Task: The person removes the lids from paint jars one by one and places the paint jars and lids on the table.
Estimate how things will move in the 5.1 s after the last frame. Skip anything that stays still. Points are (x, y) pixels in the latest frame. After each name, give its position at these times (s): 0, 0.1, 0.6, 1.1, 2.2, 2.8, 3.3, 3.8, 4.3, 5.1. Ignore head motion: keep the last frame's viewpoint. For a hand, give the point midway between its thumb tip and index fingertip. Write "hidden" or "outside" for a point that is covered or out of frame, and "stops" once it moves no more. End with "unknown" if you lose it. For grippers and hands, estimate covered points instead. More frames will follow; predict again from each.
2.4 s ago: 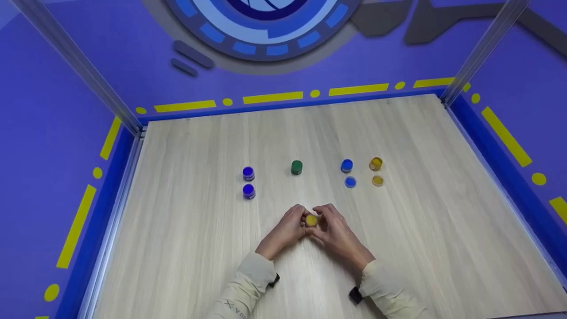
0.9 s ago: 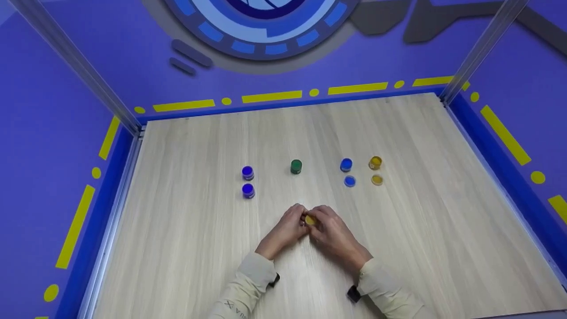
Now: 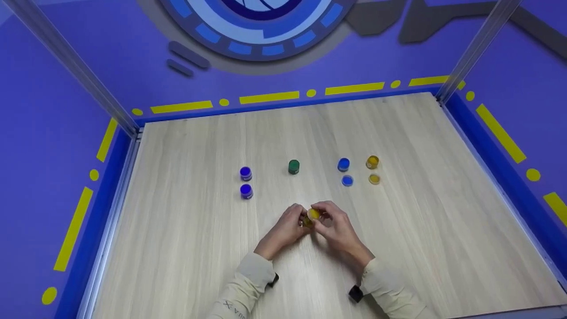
yellow paint jar: (307, 221) (306, 221) (307, 222) (307, 221) (315, 198) (319, 188) (322, 177) (323, 171) stops
yellow jar lid: (313, 214) (314, 214) (317, 210) (322, 208) (334, 205) (336, 201) (337, 194) (332, 190) (328, 190) (326, 188)
left hand: (313, 226) (313, 226) (313, 226) (314, 225) (320, 203) (323, 191) (326, 181) (327, 175) stops
right hand: (315, 217) (315, 217) (320, 212) (325, 210) (337, 207) (339, 205) (340, 199) (334, 194) (330, 192) (329, 192)

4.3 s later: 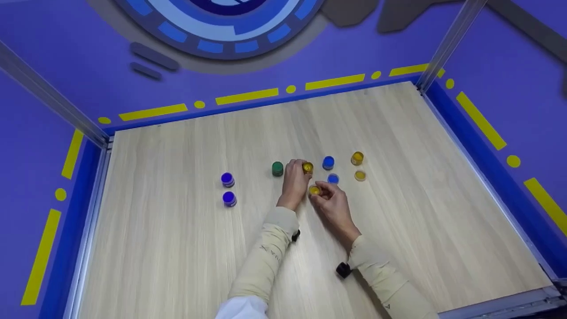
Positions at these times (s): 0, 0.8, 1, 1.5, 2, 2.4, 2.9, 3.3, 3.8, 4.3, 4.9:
left hand: (312, 172) (311, 172) (311, 173) (311, 172) (311, 172) (310, 172) (308, 170) (304, 160) (279, 161) (282, 169) (283, 173)

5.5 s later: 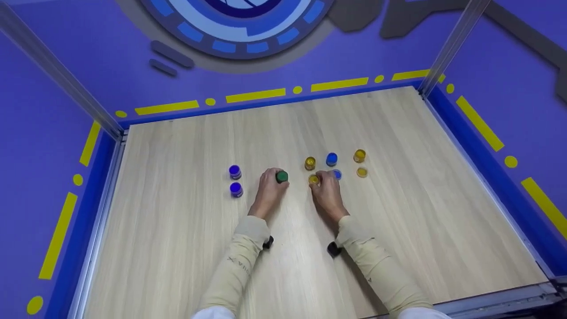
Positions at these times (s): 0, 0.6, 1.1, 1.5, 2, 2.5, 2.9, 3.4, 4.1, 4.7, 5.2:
green paint jar: (281, 179) (283, 196) (290, 214) (292, 222) stops
green jar lid: (282, 176) (284, 194) (291, 211) (294, 219) stops
left hand: (288, 181) (291, 199) (297, 217) (299, 224) (299, 224) (300, 224) (299, 224) stops
right hand: (316, 184) (316, 183) (316, 182) (317, 182) (315, 184) (316, 185) (312, 195) (295, 223) stops

